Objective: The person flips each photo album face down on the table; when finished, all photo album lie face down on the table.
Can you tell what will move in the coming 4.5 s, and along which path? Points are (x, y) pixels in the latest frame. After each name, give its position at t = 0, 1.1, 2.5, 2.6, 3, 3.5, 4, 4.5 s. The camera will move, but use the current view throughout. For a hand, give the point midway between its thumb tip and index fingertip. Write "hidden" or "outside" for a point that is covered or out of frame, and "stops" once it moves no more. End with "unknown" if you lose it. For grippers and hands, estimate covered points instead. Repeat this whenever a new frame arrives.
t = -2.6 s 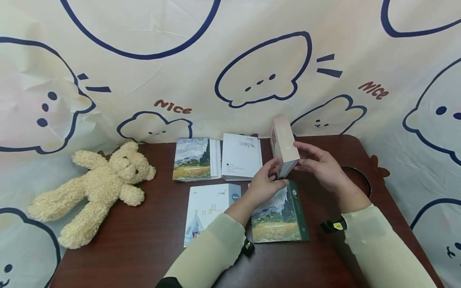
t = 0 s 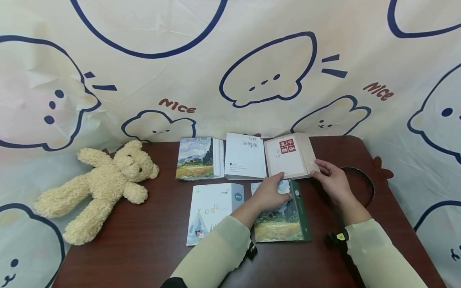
left hand: (284, 183) (287, 182) (250, 170) (247, 169) (236, 166) (228, 166) (226, 167) (224, 168)
right hand: (309, 164) (314, 169) (272, 166) (268, 167) (257, 166) (249, 169) unknown

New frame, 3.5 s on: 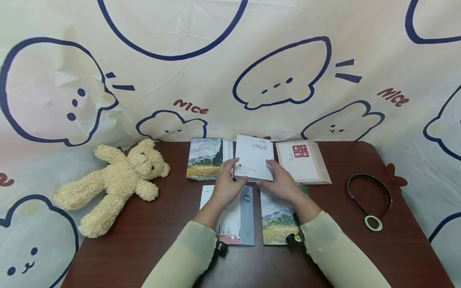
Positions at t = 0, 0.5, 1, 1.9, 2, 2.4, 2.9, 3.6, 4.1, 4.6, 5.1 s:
white photo album: (254, 158) (254, 157) (252, 157) (253, 153) (252, 153) (249, 152) (246, 152) (236, 151) stops
left hand: (238, 167) (236, 168) (234, 169) (234, 167) (234, 167) (234, 164) (233, 162) (229, 161) (227, 161) stops

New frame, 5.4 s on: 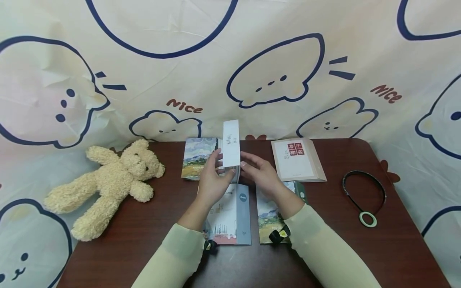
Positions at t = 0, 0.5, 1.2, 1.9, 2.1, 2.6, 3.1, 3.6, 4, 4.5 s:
white photo album: (231, 148) (240, 148) (246, 150) (250, 153) (251, 154) (252, 156) stops
left hand: (223, 159) (231, 165) (237, 171) (242, 175) (243, 176) stops
right hand: (236, 158) (242, 156) (250, 154) (259, 157) (261, 158) (266, 161) (266, 162) (267, 164) (267, 166) (265, 168)

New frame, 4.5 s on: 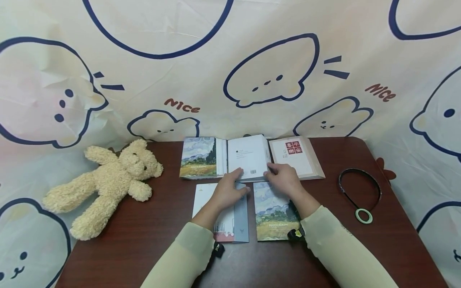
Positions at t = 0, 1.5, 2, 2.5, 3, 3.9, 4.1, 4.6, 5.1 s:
left hand: (240, 178) (218, 171) (207, 171) (195, 170) (186, 168) (181, 169) (181, 169) (177, 167) (175, 165)
right hand: (262, 167) (239, 162) (226, 164) (216, 167) (209, 169) (207, 171) stops

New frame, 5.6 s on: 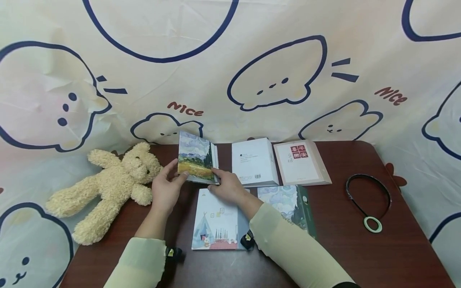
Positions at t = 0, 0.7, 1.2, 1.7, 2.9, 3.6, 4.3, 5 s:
small landscape painting photo album: (196, 158) (194, 156) (192, 155) (193, 154) (204, 152) (212, 152) (213, 154) (211, 157)
left hand: (177, 165) (177, 163) (179, 161) (183, 161) (195, 161) (204, 171) (203, 173) (200, 174)
right hand: (205, 177) (201, 177) (195, 179) (193, 179) (202, 163) (213, 159) (218, 159) (218, 163)

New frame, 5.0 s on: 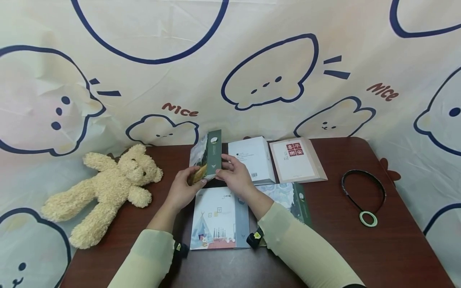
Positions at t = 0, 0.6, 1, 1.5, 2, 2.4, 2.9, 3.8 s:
left hand: (197, 174) (196, 175) (196, 176) (197, 177) (198, 177) (198, 178) (201, 178) (209, 199)
right hand: (214, 163) (216, 167) (217, 170) (219, 171) (221, 172) (221, 174) (228, 178) (280, 198)

